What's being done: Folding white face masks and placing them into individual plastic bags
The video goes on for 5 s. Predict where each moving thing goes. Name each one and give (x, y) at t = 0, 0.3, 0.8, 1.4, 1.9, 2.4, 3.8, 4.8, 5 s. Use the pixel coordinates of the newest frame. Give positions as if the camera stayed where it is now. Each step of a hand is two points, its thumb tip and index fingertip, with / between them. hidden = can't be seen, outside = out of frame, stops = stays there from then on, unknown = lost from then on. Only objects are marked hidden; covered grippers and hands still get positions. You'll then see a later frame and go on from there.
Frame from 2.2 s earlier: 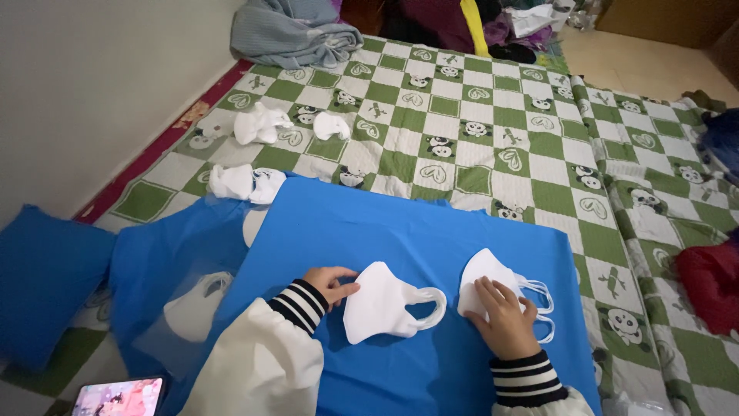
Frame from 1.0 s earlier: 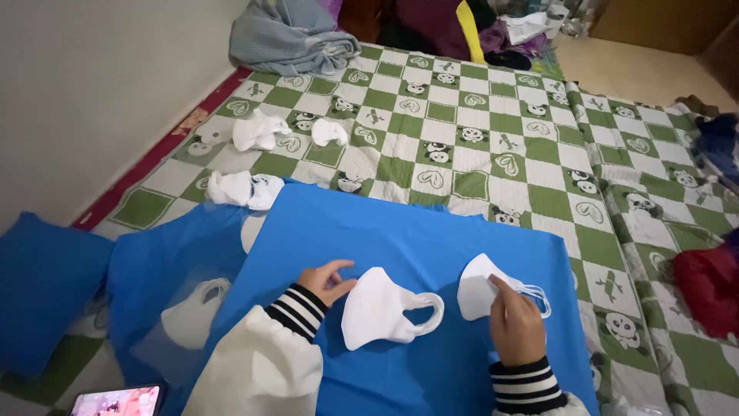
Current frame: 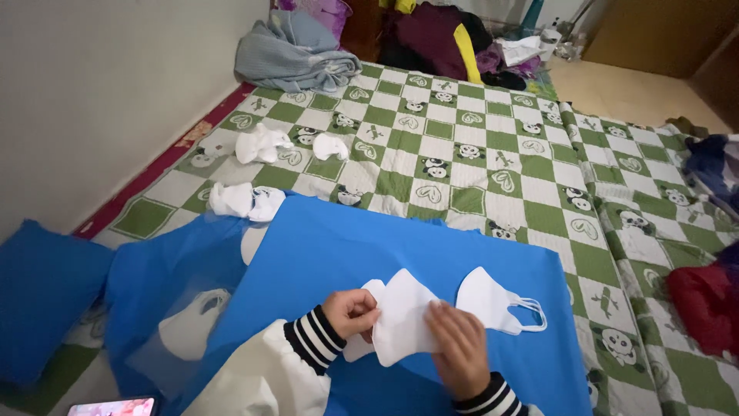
white face mask: (406, 317) (384, 308) (378, 312) (378, 313) stops
left hand: (380, 312)/(374, 318) (360, 292)/(355, 301) (351, 295)/(346, 304) (351, 299)/(346, 306) (353, 301)/(346, 304) (355, 304)/(352, 297) stops
right hand: (435, 334)/(428, 315) (435, 331)/(430, 319) (432, 336)/(424, 325) (428, 337)/(421, 330) (425, 340)/(416, 328) (423, 341)/(416, 327) (419, 347)/(410, 334) stops

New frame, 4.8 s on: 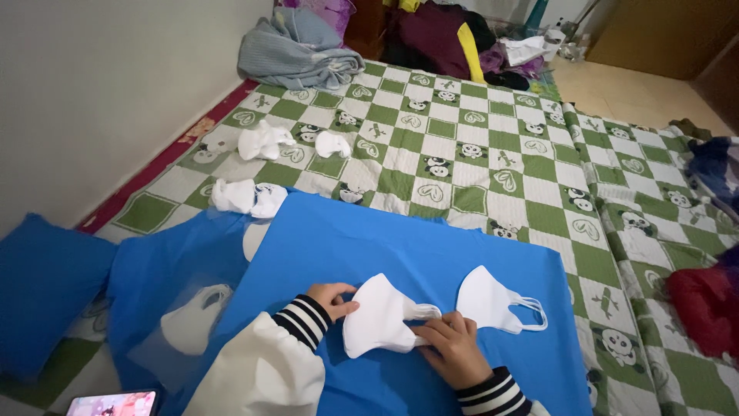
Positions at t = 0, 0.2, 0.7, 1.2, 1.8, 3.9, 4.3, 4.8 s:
white face mask: (487, 299) (487, 299) (487, 299) (487, 299) (485, 297) (395, 244) (399, 224) (399, 209)
left hand: (358, 303)/(355, 289) (358, 304)/(355, 290) (358, 303)/(356, 290) (358, 303)/(356, 290) (359, 304)/(356, 291) (377, 274)/(383, 270) (383, 253)/(385, 251) (383, 230)/(385, 223)
right hand: (421, 346)/(410, 330) (420, 350)/(412, 327) (476, 327)/(469, 293) (473, 331)/(469, 300) (464, 328)/(468, 301) (428, 282)/(424, 281) (433, 268)/(428, 259) (442, 255)/(436, 238)

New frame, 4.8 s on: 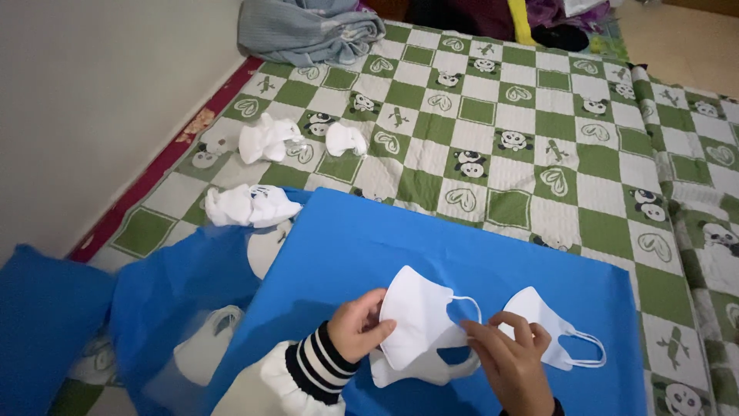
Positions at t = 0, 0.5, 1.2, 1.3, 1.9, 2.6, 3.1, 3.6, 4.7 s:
white face mask: (417, 315) (416, 304) (410, 322) (415, 320) (429, 333) (408, 326) (407, 328) stops
white face mask: (538, 325) (538, 325) (538, 325) (538, 325) (538, 325) (538, 325) (538, 325) (538, 325) (533, 309)
left hand: (397, 321)/(400, 300) (396, 304)/(399, 279) (389, 322)/(395, 291) (393, 327)/(402, 310) (400, 343)/(415, 329) (382, 331)/(388, 296) (386, 330)/(388, 291) (386, 324)/(385, 302) (384, 322)/(379, 303)
right hand: (475, 343)/(469, 323) (475, 334)/(466, 322) (465, 363)/(458, 344) (459, 359)/(457, 341) (451, 356)/(455, 338) (462, 365)/(455, 350) (460, 375)/(451, 354) (470, 370)/(462, 352) (507, 350)/(524, 302)

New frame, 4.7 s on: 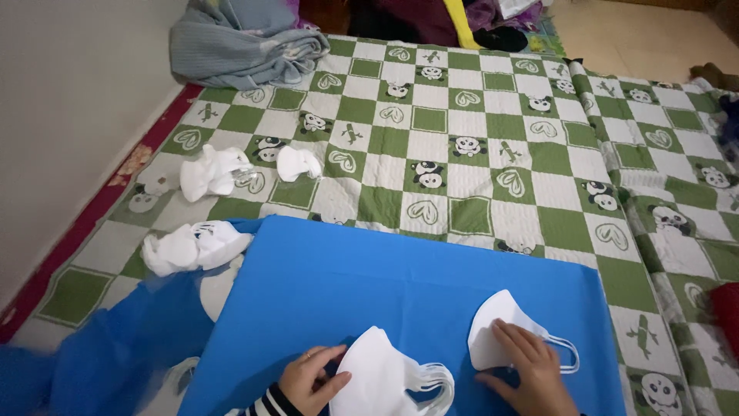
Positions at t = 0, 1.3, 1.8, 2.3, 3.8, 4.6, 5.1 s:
stack of white face masks: (381, 381) (381, 381) (381, 381) (381, 381) (410, 303) stops
white face mask: (503, 330) (383, 362) (374, 371) (378, 372) hidden hidden hidden
left hand: (349, 371)/(344, 347) (368, 392)/(355, 401) (355, 393)/(340, 380) (351, 373)/(335, 351) (398, 311)/(395, 267) (408, 314)/(401, 282) (405, 311)/(401, 288)

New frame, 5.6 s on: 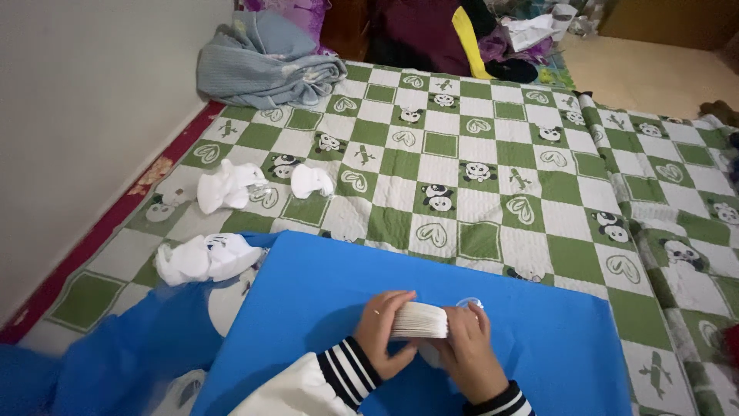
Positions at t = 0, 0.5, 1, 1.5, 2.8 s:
stack of white face masks: (424, 324) (428, 316) (429, 319) (427, 321) (427, 304)
left hand: (416, 341)/(413, 295) (411, 331)/(413, 302) (414, 328)/(413, 307) (415, 333)/(414, 308) (401, 316)/(397, 286)
right hand: (432, 336)/(436, 314) (429, 336)/(443, 292) (443, 327)/(451, 295) (437, 329)/(442, 297) (420, 328)/(428, 296)

